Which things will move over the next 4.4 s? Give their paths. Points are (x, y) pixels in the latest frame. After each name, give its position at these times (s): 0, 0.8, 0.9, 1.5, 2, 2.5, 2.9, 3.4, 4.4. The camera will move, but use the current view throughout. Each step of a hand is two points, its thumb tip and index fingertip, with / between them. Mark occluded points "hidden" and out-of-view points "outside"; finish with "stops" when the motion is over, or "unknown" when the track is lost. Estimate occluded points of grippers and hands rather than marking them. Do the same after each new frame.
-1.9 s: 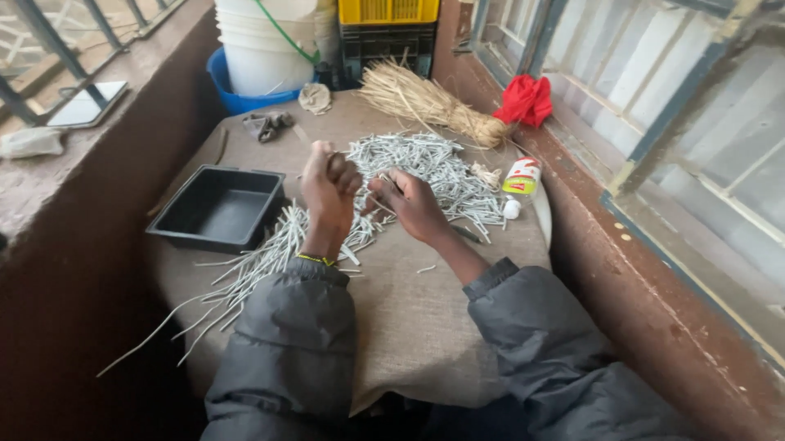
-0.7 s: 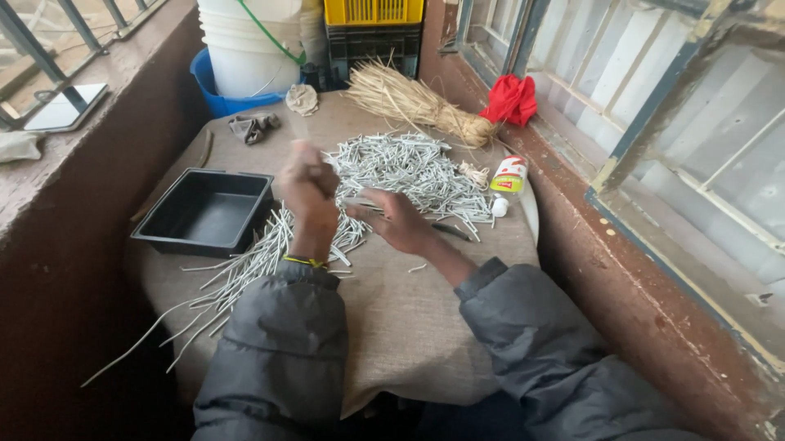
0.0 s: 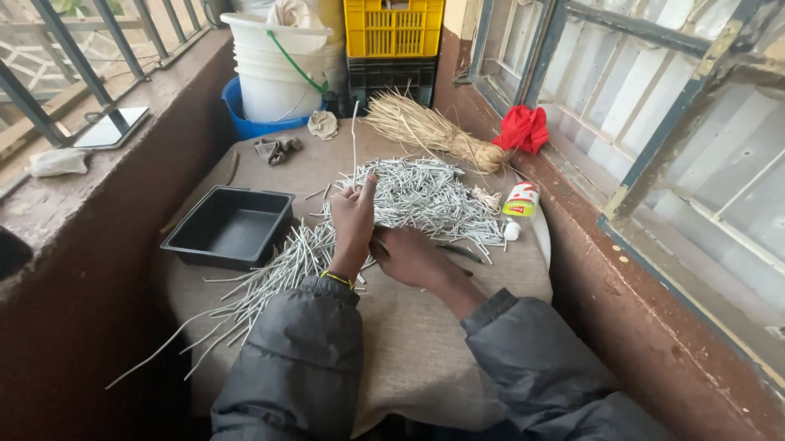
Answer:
long white wire: (356, 172) (337, 170) (339, 176) (343, 182) (365, 159) (413, 172) (413, 175) (349, 163) (325, 176)
left hand: (374, 177)/(368, 205) (344, 166)/(345, 200) (346, 171)/(352, 200) (348, 173)/(361, 188) (371, 184)/(384, 211) (403, 192)/(406, 219) (403, 196)/(406, 221) (348, 167)/(356, 197) (338, 164)/(343, 199)
right hand: (374, 251)/(374, 244) (376, 214)/(386, 237) (383, 216)/(382, 233) (426, 184)/(413, 210) (386, 235)/(384, 233) (378, 259)/(379, 266) (381, 257)/(383, 266) (368, 233)/(372, 244) (367, 225)/(374, 242)

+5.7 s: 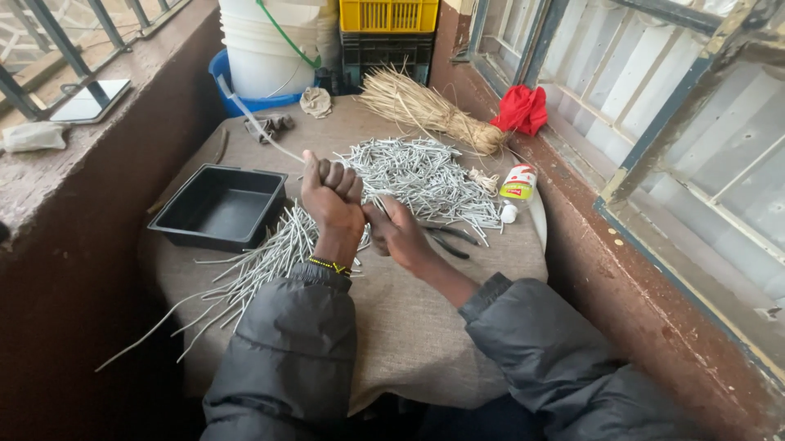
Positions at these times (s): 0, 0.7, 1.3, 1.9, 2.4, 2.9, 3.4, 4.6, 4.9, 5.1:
long white wire: (298, 158) (339, 137) (306, 141) (438, 163) (316, 124) (332, 125) (302, 134) (327, 147) (357, 150) (342, 151)
left hand: (305, 149)/(321, 186) (340, 149)/(355, 172) (307, 140)/(322, 174) (415, 186)/(391, 211) (317, 134)/(329, 177) (361, 146)/(358, 181) (339, 136)/(330, 175) (334, 151)/(344, 172) (356, 155)/(367, 177) (341, 153)/(354, 176)
right hand: (364, 204)/(362, 221) (370, 208)/(372, 221) (374, 199)/(386, 221) (362, 236)/(361, 229) (363, 214)/(373, 236) (364, 224)/(358, 223) (368, 205)/(362, 211) (360, 208)/(391, 225) (365, 222)/(371, 222) (362, 219)/(381, 228)

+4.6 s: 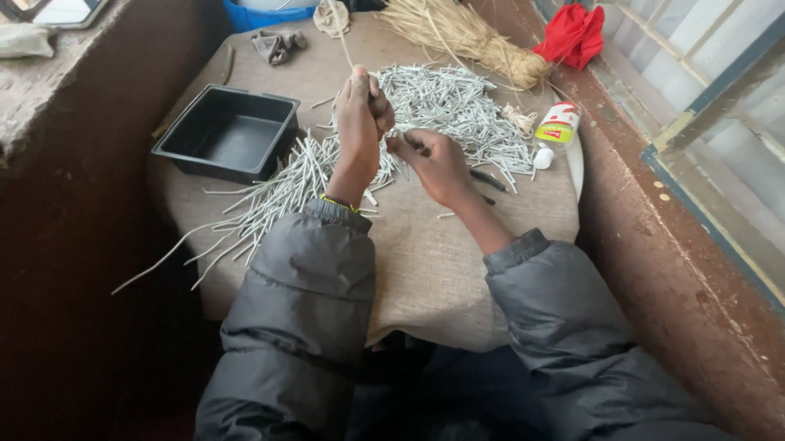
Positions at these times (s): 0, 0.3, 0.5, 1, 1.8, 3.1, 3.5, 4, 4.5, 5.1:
long white wire: (351, 64) (386, 70) (369, 70) (345, 65) (327, 56) (330, 75) (353, 70) (336, 20) (372, 40) (397, 55)
left hand: (358, 69)/(370, 96) (384, 75)/(396, 104) (367, 72)/(380, 102) (355, 71)/(367, 91) (321, 61)/(340, 90) (342, 70)/(352, 101) (364, 77)/(376, 98) (346, 20)/(362, 35) (382, 47)/(378, 76) (392, 60)/(400, 94)
right hand: (386, 141)/(419, 162) (390, 157)/(397, 157) (388, 153)/(408, 164) (408, 133)/(405, 145) (378, 156)/(387, 172) (390, 136)/(405, 158) (407, 128)/(413, 139) (448, 97)/(431, 96) (385, 166)/(370, 163) (379, 164)/(387, 173)

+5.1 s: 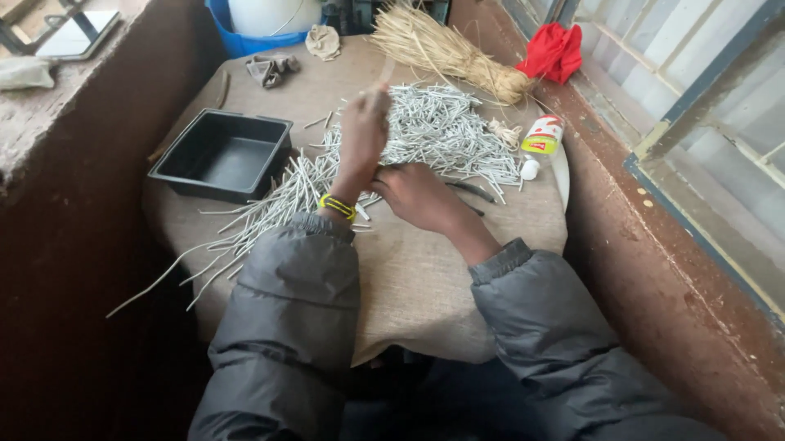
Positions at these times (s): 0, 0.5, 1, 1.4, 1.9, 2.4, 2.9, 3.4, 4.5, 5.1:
long white wire: (385, 78) (339, 59) (351, 83) (341, 72) (370, 80) (344, 88) (412, 91) (354, 76) (340, 68) (353, 71)
left hand: (381, 83)/(389, 115) (337, 65)/(357, 99) (359, 82)/(372, 115) (354, 72)/(352, 111) (374, 86)/(384, 113) (357, 84)/(370, 119) (405, 101)/(402, 130) (362, 86)/(361, 107) (336, 73)/(350, 123) (359, 75)/(371, 118)
right hand: (371, 181)/(380, 190) (368, 177)/(368, 168) (385, 176)/(386, 180) (389, 157)/(393, 170) (394, 153)/(405, 162) (436, 121)/(420, 140) (385, 184)/(390, 197) (371, 189)/(372, 180) (386, 183)/(381, 175) (383, 178)/(384, 175)

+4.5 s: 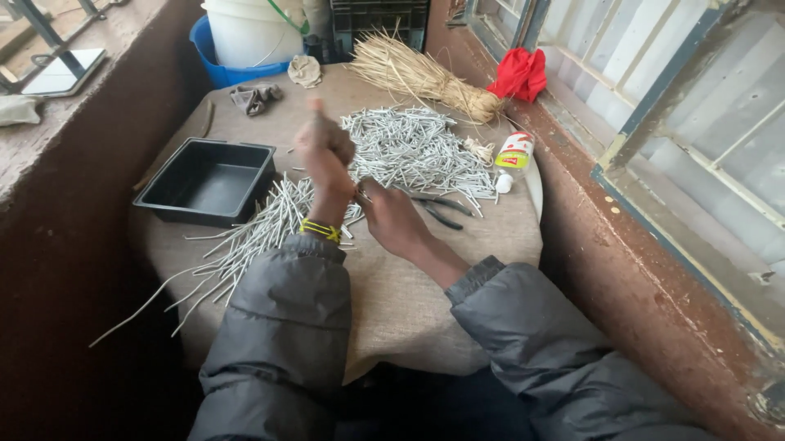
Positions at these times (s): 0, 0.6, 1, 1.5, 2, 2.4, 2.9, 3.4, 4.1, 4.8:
long white wire: (315, 98) (328, 100) (303, 108) (329, 112) (337, 98) (342, 97) (323, 105) (329, 107) (279, 99) (298, 92)
left hand: (311, 103)/(326, 147) (333, 103)/(346, 142) (307, 100)/(321, 138) (341, 113)/(343, 141) (350, 99)/(348, 133) (355, 101)/(352, 136) (331, 113)/(335, 138) (338, 116)/(346, 131) (288, 107)/(309, 131) (309, 95)/(324, 116)
right hand: (364, 202)/(360, 195) (362, 197)/(363, 195) (365, 186)/(371, 199) (370, 184)/(374, 198) (377, 171)/(382, 187) (359, 182)/(367, 202) (375, 170)/(384, 200) (363, 174)/(379, 195) (344, 193)/(353, 204) (300, 434)/(333, 393)

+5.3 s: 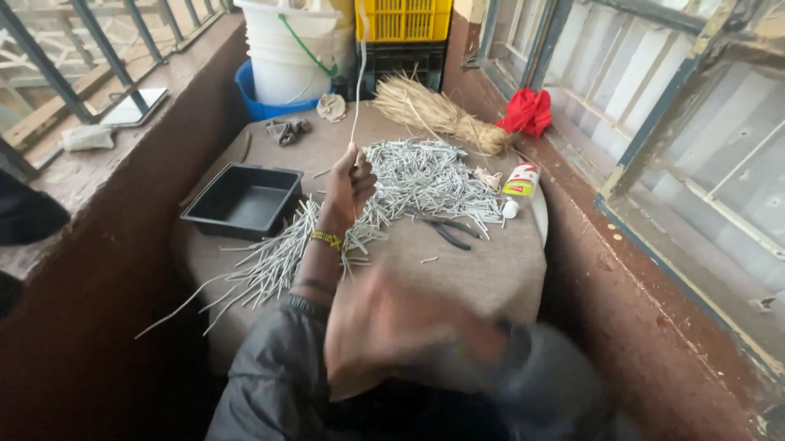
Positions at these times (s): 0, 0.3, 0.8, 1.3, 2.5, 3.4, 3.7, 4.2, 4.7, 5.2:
long white wire: (353, 132) (355, 129) (317, 120) (388, 137) (366, 126) (366, 127) (326, 122) (317, 121) (346, 119) (362, 115)
left hand: (353, 141)/(361, 163) (350, 135)/(367, 160) (319, 127)/(342, 148) (390, 146)/(399, 151) (365, 136)/(375, 142) (367, 133)/(370, 163) (329, 126)/(342, 160) (312, 119)/(329, 150) (354, 120)/(359, 155) (361, 119)/(366, 152)
right hand: (357, 280)/(369, 274) (354, 224)/(369, 235) (375, 193)/(382, 214) (392, 180)/(389, 194) (390, 211)/(391, 205) (379, 231)/(382, 218) (362, 225)/(366, 208) (371, 214)/(383, 223) (379, 204)/(380, 209) (380, 188)/(383, 200)

